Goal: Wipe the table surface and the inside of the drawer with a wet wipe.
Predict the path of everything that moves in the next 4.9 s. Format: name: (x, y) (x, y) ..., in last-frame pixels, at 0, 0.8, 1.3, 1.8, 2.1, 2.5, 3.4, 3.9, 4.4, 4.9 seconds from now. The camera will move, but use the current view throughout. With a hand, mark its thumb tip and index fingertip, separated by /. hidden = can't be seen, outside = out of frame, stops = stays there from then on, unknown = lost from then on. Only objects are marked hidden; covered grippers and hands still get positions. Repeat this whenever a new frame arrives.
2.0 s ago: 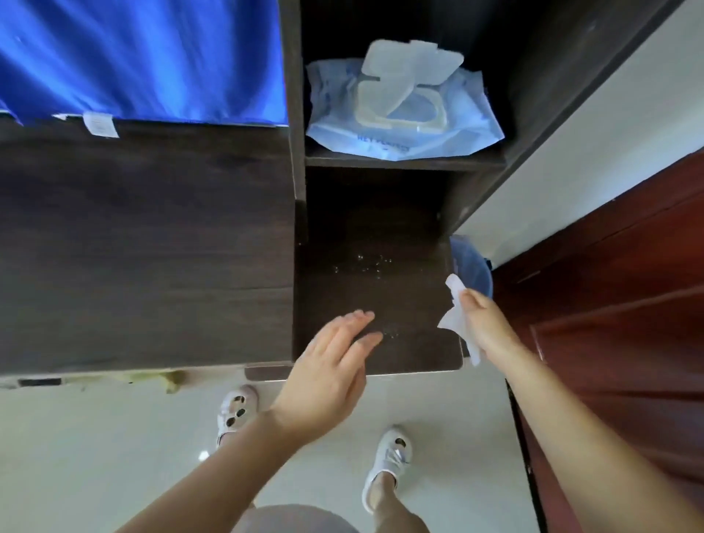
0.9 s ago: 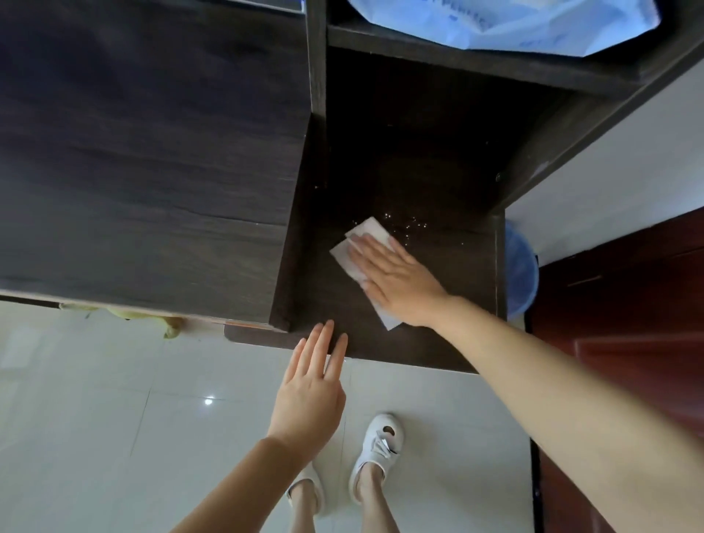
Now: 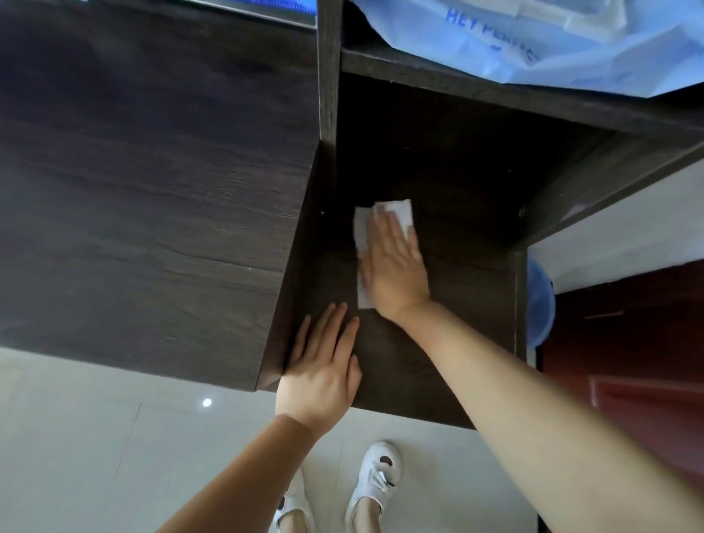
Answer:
white wet wipe: (381, 240) (458, 186) (462, 184) (444, 346) (484, 278) (432, 243) (352, 371) (229, 372) (428, 379) (467, 288)
left hand: (349, 353)/(348, 320) (350, 351)/(349, 316) (351, 352)/(350, 316) (350, 352)/(347, 316) (349, 352)/(347, 316) (350, 353)/(349, 317) (262, 435)/(271, 400) (213, 406)/(215, 362) (295, 435)/(316, 420) (350, 408)/(345, 388)
right hand: (368, 247)/(379, 211) (450, 190)/(459, 160) (445, 188)/(460, 158) (448, 383)/(428, 343) (466, 296)/(470, 260) (421, 271)/(422, 235) (360, 408)/(346, 364) (248, 414)/(220, 388) (412, 398)/(418, 350) (460, 297)/(462, 262)

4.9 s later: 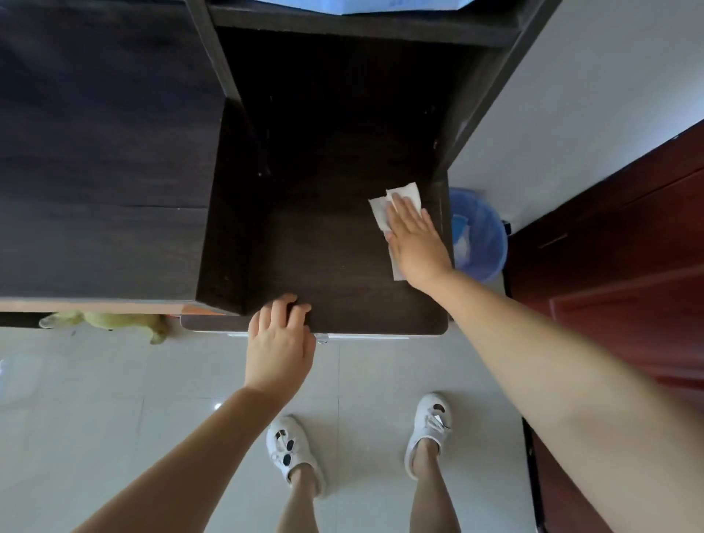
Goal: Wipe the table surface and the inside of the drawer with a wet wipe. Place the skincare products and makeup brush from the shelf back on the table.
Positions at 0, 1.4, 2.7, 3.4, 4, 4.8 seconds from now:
white wet wipe: (397, 220) (470, 257) hidden hidden hidden hidden
left hand: (302, 329)/(301, 319) (441, 321)/(445, 292) unknown
right hand: (392, 229)/(389, 198) (470, 241)/(469, 231) unknown

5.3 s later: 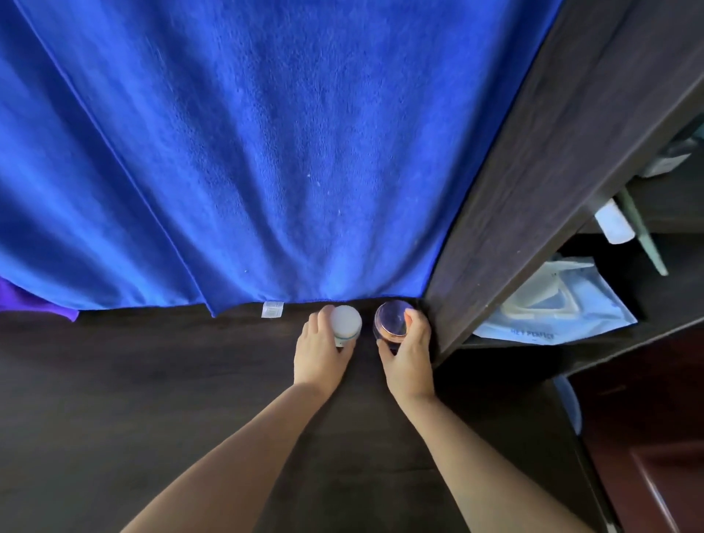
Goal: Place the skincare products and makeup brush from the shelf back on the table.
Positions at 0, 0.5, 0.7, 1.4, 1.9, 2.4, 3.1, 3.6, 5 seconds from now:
small glass bottle with black cap: (669, 157) (669, 157) (669, 157) (675, 148) outside outside (348, 383) (358, 349) hidden
teal jar: (692, 84) (692, 84) (692, 84) (690, 95) outside outside (417, 375) (397, 346) (399, 348)
white-handled makeup brush: (612, 220) (612, 220) (612, 220) (612, 220) (612, 220) (612, 220) hidden hidden outside
green-handled makeup brush: (640, 229) (640, 229) (640, 229) (640, 229) (640, 229) (640, 229) (640, 229) (640, 229) outside
left hand: (354, 335)/(330, 305) (464, 339)/(449, 299) outside outside/(673, 102) outside outside (358, 398)/(349, 372) (364, 358)/(358, 335) (636, 161)/(611, 131)
right hand: (379, 343)/(406, 311) (496, 370)/(476, 343) outside outside/(703, 29) outside outside (405, 395)/(421, 342) (383, 362)/(407, 320) (696, 135)/(683, 149)

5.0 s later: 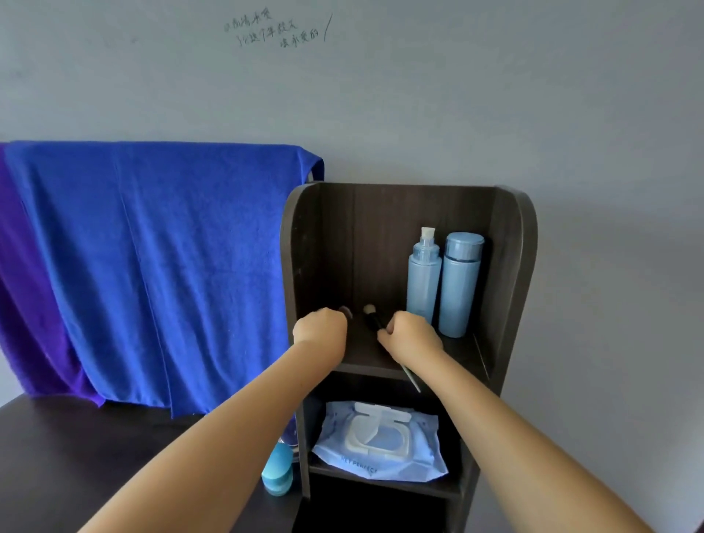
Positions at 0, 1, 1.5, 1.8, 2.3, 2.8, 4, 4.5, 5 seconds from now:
white-handled makeup brush: (339, 321) (162, 477) (203, 449) (192, 446) (189, 456) stops
green-handled makeup brush: (392, 347) (209, 485) (223, 469) (214, 459) (214, 459) (214, 459) (214, 459) (214, 459) hidden
light blue pump bottle: (424, 278) (424, 278) (424, 278) (424, 278) (424, 278) (425, 282) (282, 329) (91, 404) (151, 416)
light blue bottle with flat cap: (460, 284) (460, 284) (460, 284) (460, 284) (460, 284) (463, 281) (366, 329) (171, 408) (206, 420)
left hand: (322, 335)/(331, 322) (168, 476)/(165, 477) (209, 451)/(203, 449) (208, 437)/(202, 434) (284, 370)/(277, 365) (422, 299)/(401, 267) (281, 359)/(267, 316) (75, 427)/(76, 399) (147, 432)/(146, 400)
right hand: (382, 328)/(390, 334) (212, 468)/(210, 470) (229, 452)/(241, 449) (226, 436)/(240, 438) (306, 369)/(316, 371) (443, 300)/(481, 274) (314, 360)/(355, 325) (116, 435)/(147, 414) (173, 439)/(194, 419)

